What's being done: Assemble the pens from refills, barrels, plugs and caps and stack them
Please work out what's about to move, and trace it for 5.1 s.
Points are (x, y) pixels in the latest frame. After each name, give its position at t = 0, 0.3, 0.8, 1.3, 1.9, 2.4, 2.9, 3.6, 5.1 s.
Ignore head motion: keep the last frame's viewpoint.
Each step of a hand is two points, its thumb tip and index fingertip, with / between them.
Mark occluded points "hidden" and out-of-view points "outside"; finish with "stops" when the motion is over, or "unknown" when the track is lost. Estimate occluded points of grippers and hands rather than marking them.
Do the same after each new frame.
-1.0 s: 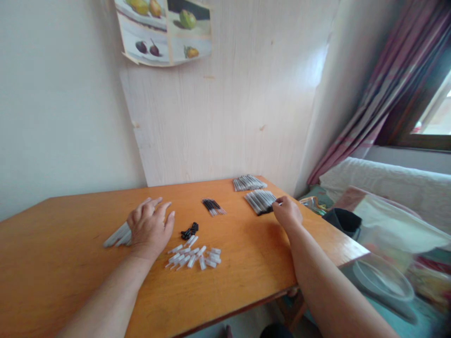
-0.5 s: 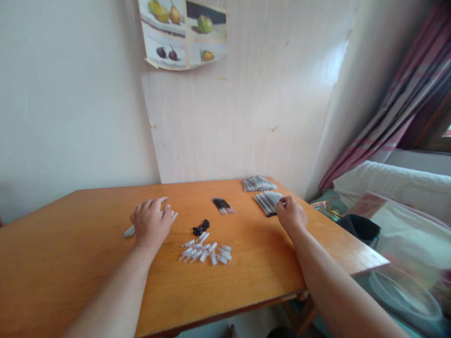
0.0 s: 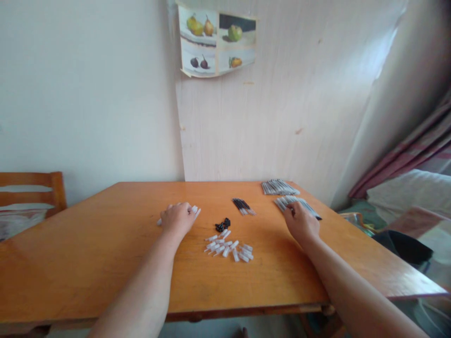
translucent pen barrel: hidden (196, 214) (203, 215) (202, 201) (206, 202) (206, 203) (207, 203) (209, 206) (215, 209)
black ink refill: hidden hidden hidden hidden (247, 207) (247, 207) (243, 199) (237, 207) hidden
left hand: (192, 211)/(190, 214) (192, 218)/(192, 219) (199, 218)/(199, 219) (202, 207)/(208, 204) (207, 205)/(210, 201) (207, 205)/(210, 201) (209, 208)/(211, 207) (207, 211)/(210, 208) (215, 214)/(218, 211)
right hand: (287, 208)/(288, 210) (286, 209)/(287, 210) (286, 209)/(287, 210) (274, 212)/(273, 214) (255, 212)/(257, 213) (255, 213)/(257, 216) (256, 204)/(256, 209) (255, 208)/(257, 213) (240, 226)/(230, 224)

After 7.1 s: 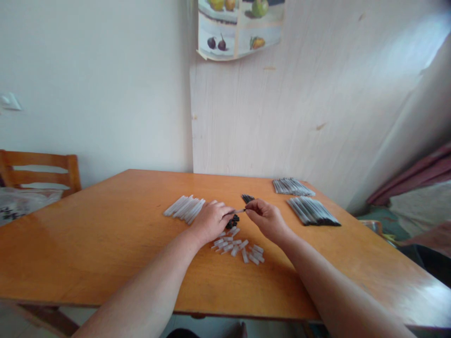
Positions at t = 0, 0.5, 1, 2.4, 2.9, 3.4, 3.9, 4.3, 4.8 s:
right hand: (248, 212)/(247, 212) (248, 212)/(246, 211) (248, 213)/(247, 213) (252, 205)/(251, 212) (250, 206)/(254, 221) (249, 210)/(251, 216) stops

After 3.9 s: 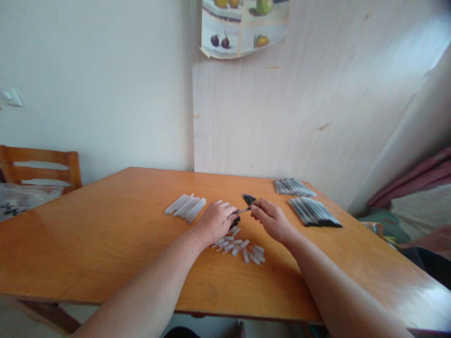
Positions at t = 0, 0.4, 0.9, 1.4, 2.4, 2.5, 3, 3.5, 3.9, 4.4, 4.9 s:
translucent pen barrel: (237, 211) (238, 212) (238, 213) (239, 213) (240, 212) (240, 212) (241, 212) (241, 210) (240, 210) (243, 206) (243, 204)
left hand: (238, 217)/(238, 216) (239, 217)/(239, 217) (240, 217)/(239, 217) (239, 219)/(237, 220) (238, 217)/(237, 217) (240, 217)/(237, 218) (238, 215)/(236, 220) (238, 216)/(237, 218) (237, 216)/(237, 216) (229, 213)/(233, 207) (231, 211)/(232, 208)
right hand: (253, 206)/(253, 215) (253, 206)/(254, 217) (252, 207)/(255, 217) (252, 207)/(255, 218) (254, 204)/(258, 215) (255, 203)/(259, 215) (256, 203)/(260, 215) (256, 202)/(259, 214) (255, 205)/(254, 210) (261, 200)/(260, 209) (262, 199)/(260, 207)

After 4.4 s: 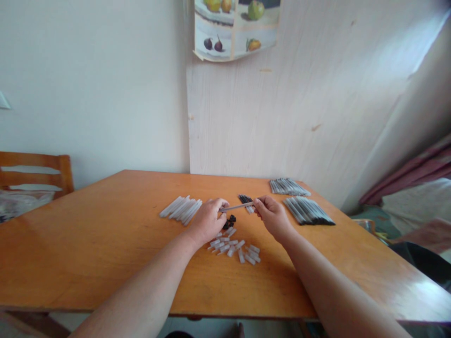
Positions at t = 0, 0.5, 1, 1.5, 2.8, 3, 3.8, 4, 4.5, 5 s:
translucent pen barrel: (238, 207) (238, 205) (231, 201) (225, 194) (215, 198) (216, 199) (220, 200) stops
small black end plug: hidden hidden (246, 191) (232, 179) (200, 190) (201, 191) (203, 192) stops
translucent pen cap: hidden hidden hidden (239, 244) (236, 211) stops
left hand: (225, 214)/(229, 209) (226, 212)/(228, 209) (225, 210)/(228, 207) (224, 205)/(225, 202) (227, 203)/(221, 202) (228, 204)/(222, 203) (229, 202)/(227, 203) (229, 202)/(227, 204) stops
right hand: (255, 201)/(255, 209) (257, 200)/(255, 208) (250, 216)/(251, 217) (247, 245)/(241, 245) (242, 215)/(243, 216) stops

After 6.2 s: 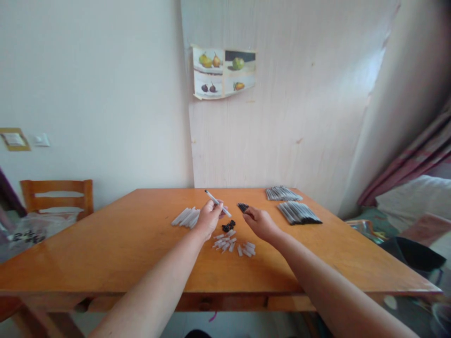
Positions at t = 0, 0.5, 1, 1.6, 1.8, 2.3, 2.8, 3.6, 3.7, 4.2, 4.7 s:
translucent pen barrel: (216, 202) (218, 215) (217, 235) (223, 239) (226, 241) (234, 240) (253, 229) (250, 221) (251, 221) (264, 214) (292, 208)
small black end plug: (206, 191) (203, 201) (195, 220) (201, 227) (206, 227) (215, 225) (237, 218) (260, 239) (260, 239) (274, 230) hidden
translucent pen cap: (227, 212) (232, 229) (237, 250) (241, 250) (244, 252) (250, 251) (266, 237) (241, 203) (242, 203) (255, 200) (285, 199)
left hand: (225, 204)/(222, 204) (228, 217)/(225, 216) (227, 235)/(224, 234) (230, 239)/(229, 238) (234, 241)/(233, 240) (238, 239)/(235, 235) (235, 231)/(233, 219) (254, 211)/(254, 213) (253, 210)/(253, 213) (246, 209)/(243, 207) (218, 208)/(217, 206)
right hand: (245, 216)/(246, 221) (248, 232)/(246, 236) (247, 253)/(246, 256) (251, 256)/(251, 257) (253, 257)/(253, 258) (257, 257)/(256, 259) (274, 243)/(273, 246) (263, 239)/(259, 243) (262, 240)/(259, 246) (276, 232)/(277, 238) (303, 216)/(305, 219)

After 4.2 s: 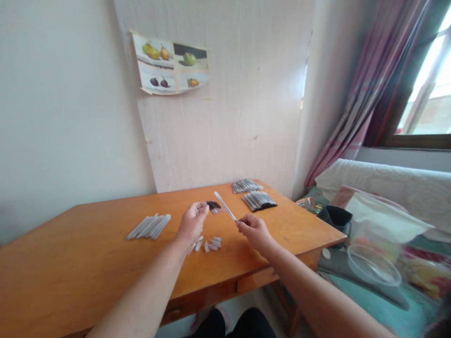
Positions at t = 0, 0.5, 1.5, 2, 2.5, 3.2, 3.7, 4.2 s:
translucent pen barrel: (227, 208) (253, 198) (259, 199) (260, 199) (261, 199) hidden hidden hidden
translucent pen cap: (218, 196) (246, 191) hidden hidden hidden hidden hidden hidden
left hand: (209, 207)/(207, 206) (181, 211)/(182, 210) (184, 210)/(183, 209) (184, 210)/(183, 210) (182, 210)/(181, 209) stops
right hand: (238, 223)/(240, 228) (262, 204)/(264, 206) (263, 205)/(266, 207) (264, 207)/(266, 208) (267, 205)/(268, 207) (264, 208)/(264, 212) (259, 212)/(259, 215) (260, 211)/(260, 214)

